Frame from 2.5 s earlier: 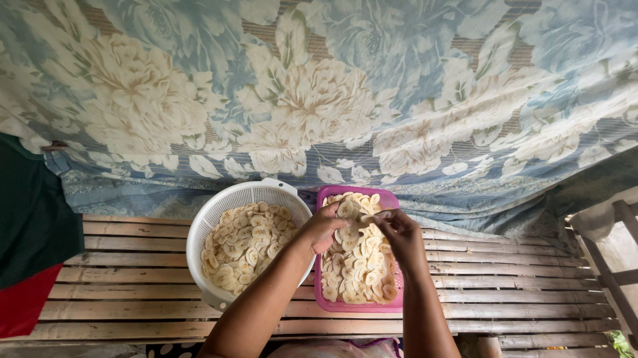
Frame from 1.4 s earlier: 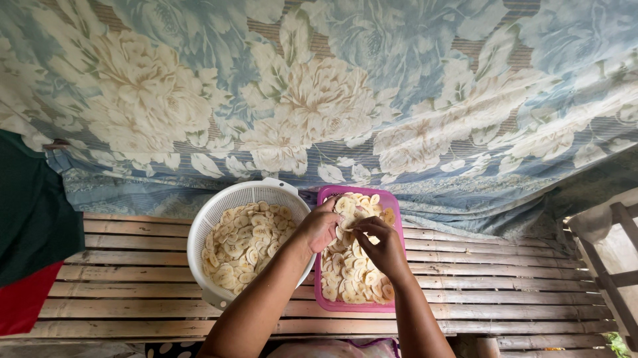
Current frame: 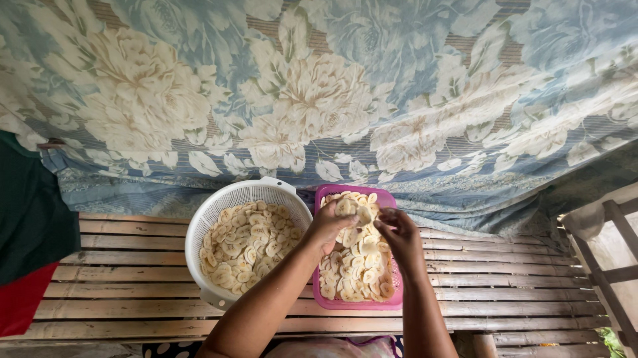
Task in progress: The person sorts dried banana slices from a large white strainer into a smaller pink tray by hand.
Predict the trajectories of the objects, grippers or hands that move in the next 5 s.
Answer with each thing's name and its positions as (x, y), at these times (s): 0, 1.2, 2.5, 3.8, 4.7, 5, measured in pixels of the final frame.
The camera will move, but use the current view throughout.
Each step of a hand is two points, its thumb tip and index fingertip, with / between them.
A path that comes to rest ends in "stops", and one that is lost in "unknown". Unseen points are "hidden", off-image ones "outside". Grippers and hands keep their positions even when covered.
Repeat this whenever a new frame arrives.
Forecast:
handful of banana slices: (349, 210) (315, 203) (346, 210) (348, 218) (344, 203) (349, 202)
left hand: (355, 219)/(354, 205) (322, 214)/(318, 189) (342, 216)/(345, 198) (349, 214)/(358, 204) (338, 206)/(341, 190) (346, 212)/(345, 189)
right hand: (377, 223)/(380, 214) (337, 233)/(339, 228) (365, 226)/(367, 214) (355, 217)/(352, 204) (372, 220)/(373, 217) (347, 227)/(353, 218)

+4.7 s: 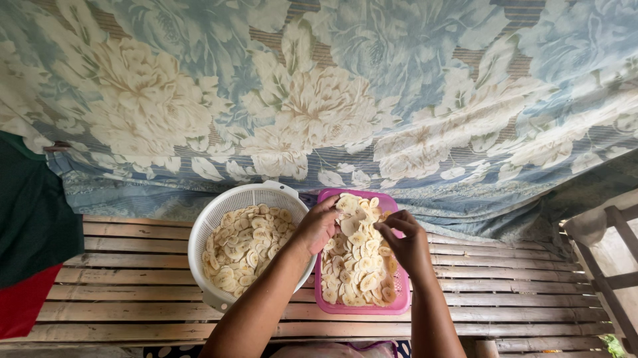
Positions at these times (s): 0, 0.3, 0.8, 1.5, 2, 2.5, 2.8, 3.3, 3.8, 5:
handful of banana slices: (347, 209) (353, 208) (349, 200) (354, 213) (354, 217) (353, 211) (338, 210) (352, 218) (354, 221) (351, 214)
left hand: (341, 212)/(344, 195) (349, 218)/(348, 194) (346, 218)/(345, 186) (353, 214)/(361, 207) (354, 220)/(355, 210) (354, 215)/(359, 210) (340, 205)/(343, 203) (352, 212)/(357, 210) (353, 214)/(359, 213) (353, 216)/(352, 212)
right hand: (376, 227)/(377, 223) (350, 234)/(356, 225) (366, 231)/(368, 223) (364, 218)/(358, 204) (367, 212)/(363, 204) (371, 209)/(369, 206) (393, 204)/(387, 208) (364, 218)/(370, 209) (362, 223)/(369, 212) (390, 237)/(390, 229)

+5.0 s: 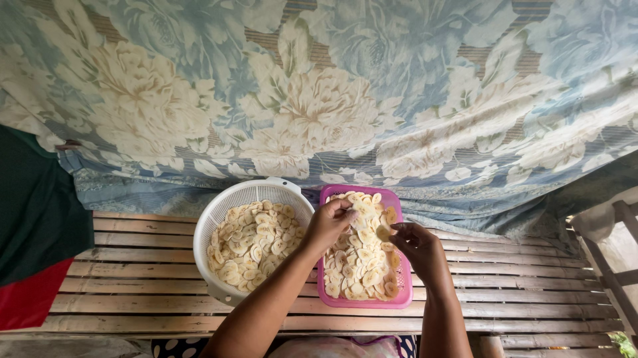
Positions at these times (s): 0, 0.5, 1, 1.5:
handful of banana slices: (353, 213) (357, 217) (355, 217) (352, 228)
left hand: (355, 215)/(354, 210) (354, 213)/(358, 212) (354, 212)/(360, 210) (349, 228)/(360, 201)
right hand: (393, 237)/(393, 229) (393, 220)/(389, 217) (385, 224)/(382, 221) (358, 240)/(354, 226)

